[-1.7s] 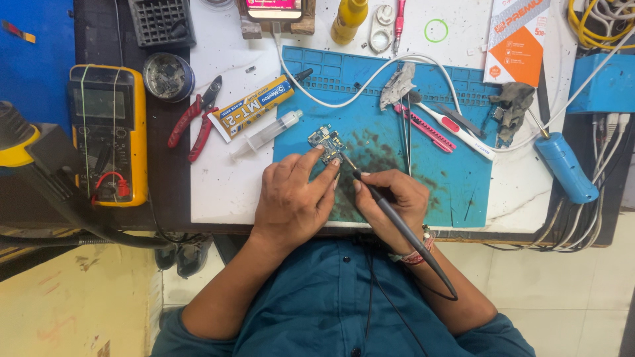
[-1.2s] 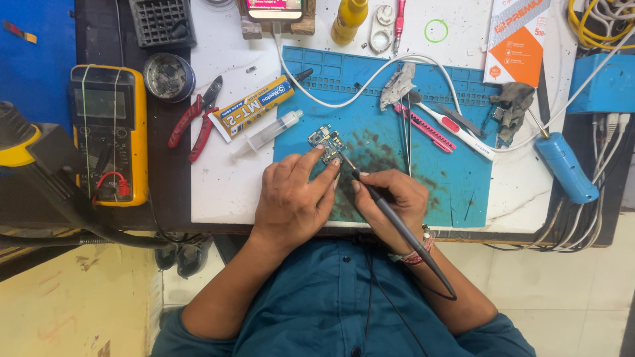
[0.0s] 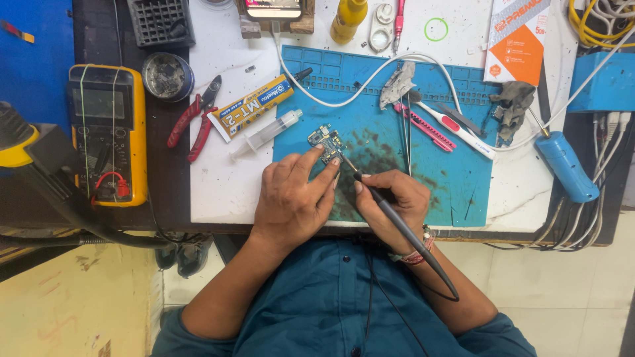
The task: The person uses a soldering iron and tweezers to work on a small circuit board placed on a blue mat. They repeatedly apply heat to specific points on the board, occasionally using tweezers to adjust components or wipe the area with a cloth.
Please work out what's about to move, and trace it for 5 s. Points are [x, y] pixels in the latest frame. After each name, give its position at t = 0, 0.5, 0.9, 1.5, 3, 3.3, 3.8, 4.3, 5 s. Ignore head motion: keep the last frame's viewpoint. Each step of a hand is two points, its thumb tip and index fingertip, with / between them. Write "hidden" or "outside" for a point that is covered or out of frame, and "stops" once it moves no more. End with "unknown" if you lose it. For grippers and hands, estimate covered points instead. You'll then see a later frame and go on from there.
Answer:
dark gray soldering iron: [394, 216] [393, 216] [391, 217] [393, 215] [391, 214] [390, 215] [400, 212] [410, 214] [391, 220]
left hand: [333, 185]/[335, 161] [332, 186]/[336, 161] [333, 186]/[336, 161] [333, 186]/[336, 161] [333, 186]/[336, 162] [333, 186]/[336, 162] [332, 185]/[336, 160] [333, 178]/[328, 135] [325, 192]/[322, 172]
right hand: [360, 183]/[366, 179] [360, 182]/[367, 179] [359, 184]/[366, 180] [360, 183]/[366, 178] [358, 181]/[364, 177] [357, 183]/[364, 178] [368, 179]/[375, 170] [378, 182]/[384, 176] [355, 192]/[361, 186]

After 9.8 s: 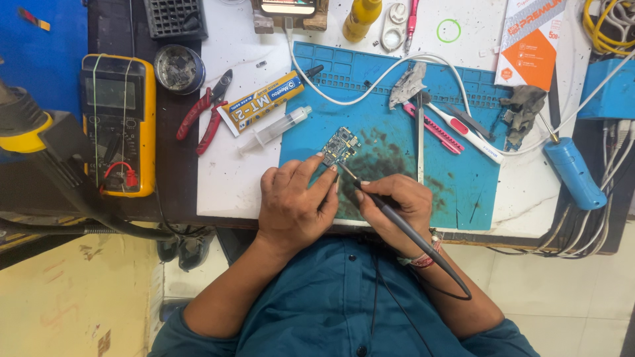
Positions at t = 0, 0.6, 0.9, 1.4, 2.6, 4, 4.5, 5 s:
small circuit board: [339, 147] [340, 147] [340, 146] [340, 146] [337, 133] [343, 148] stops
dark gray soldering iron: [398, 220] [398, 220] [397, 220] [398, 219] [439, 203] outside outside outside
left hand: [334, 187]/[333, 167] [335, 187]/[334, 167] [334, 186]/[333, 167] [335, 186]/[333, 166] [339, 185]/[339, 157] outside outside outside
right hand: [362, 193]/[365, 186] [362, 193]/[365, 186] [363, 191]/[367, 185] [363, 190]/[367, 183] [394, 169]/[398, 168] [368, 194]/[386, 178] [372, 180]/[386, 171] [371, 180]/[381, 174]

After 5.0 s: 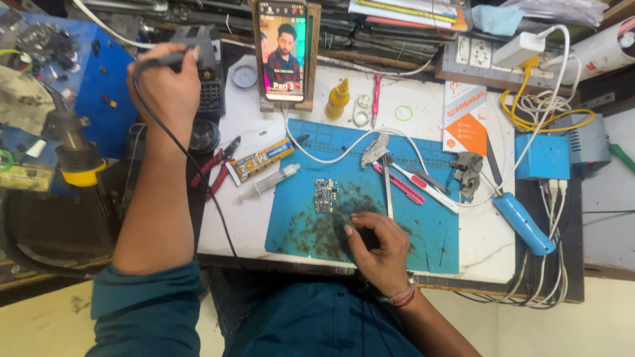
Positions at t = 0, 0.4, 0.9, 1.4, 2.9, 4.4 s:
dark gray soldering iron: [171, 60] [189, 87] stops
metal tweezers: [388, 188] [388, 188] [387, 195] [409, 214] [390, 220] [370, 231]
clear plastic syringe: [271, 180] [271, 180] [271, 180] [279, 188] [325, 207] [275, 191]
left hand: [193, 54]/[183, 50] [189, 134]/[166, 112] [315, 245]/[309, 224] [285, 197]/[275, 178] [311, 217]/[316, 199] [326, 228]/[328, 215]
right hand: [350, 228]/[357, 222] [353, 228]/[361, 220] [392, 212]/[400, 215] [396, 216]/[404, 217] [368, 221]/[368, 212] [350, 227]/[350, 216]

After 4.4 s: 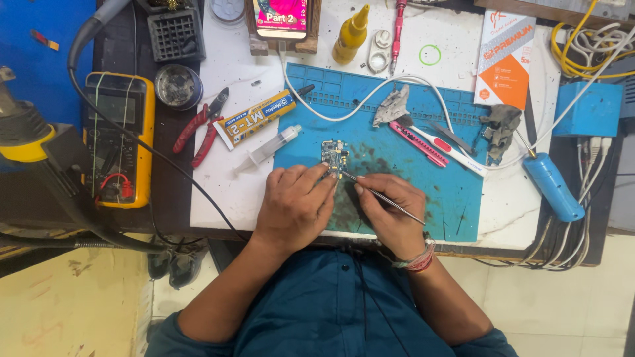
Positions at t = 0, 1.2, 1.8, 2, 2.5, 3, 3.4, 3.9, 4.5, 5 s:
metal tweezers: [385, 198] [385, 197] [387, 208] [383, 212] stops
left hand: [332, 191]/[334, 176] [332, 192]/[334, 176] [334, 195]/[329, 156] [337, 193]/[327, 157] [338, 193]/[334, 170] stops
right hand: [360, 188]/[360, 176] [361, 188]/[361, 177] [364, 200]/[368, 183] [364, 202]/[368, 188] [366, 198]/[368, 189] [365, 199]/[367, 190] stops

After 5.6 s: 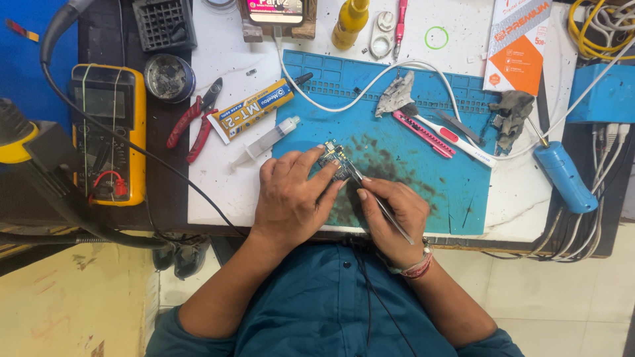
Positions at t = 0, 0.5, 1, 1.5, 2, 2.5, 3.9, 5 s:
small circuit board: [333, 160] [334, 160] [334, 160] [334, 161] [335, 163] [333, 162] [336, 162] [342, 149]
metal tweezers: [380, 202] [381, 203] [382, 205] [383, 205] [393, 203] [376, 209] [391, 205] [393, 203]
left hand: [339, 187]/[334, 164] [339, 187]/[334, 164] [339, 187]/[335, 163] [339, 188]/[335, 164] [335, 193]/[323, 146] [331, 192]/[319, 148] [338, 184]/[323, 150] [331, 186]/[324, 147]
right hand: [363, 192]/[366, 183] [364, 192]/[367, 182] [365, 193]/[368, 185] [366, 193]/[368, 185] [378, 191]/[379, 179] [354, 202]/[362, 189] [375, 199]/[381, 185] [374, 193]/[379, 180]

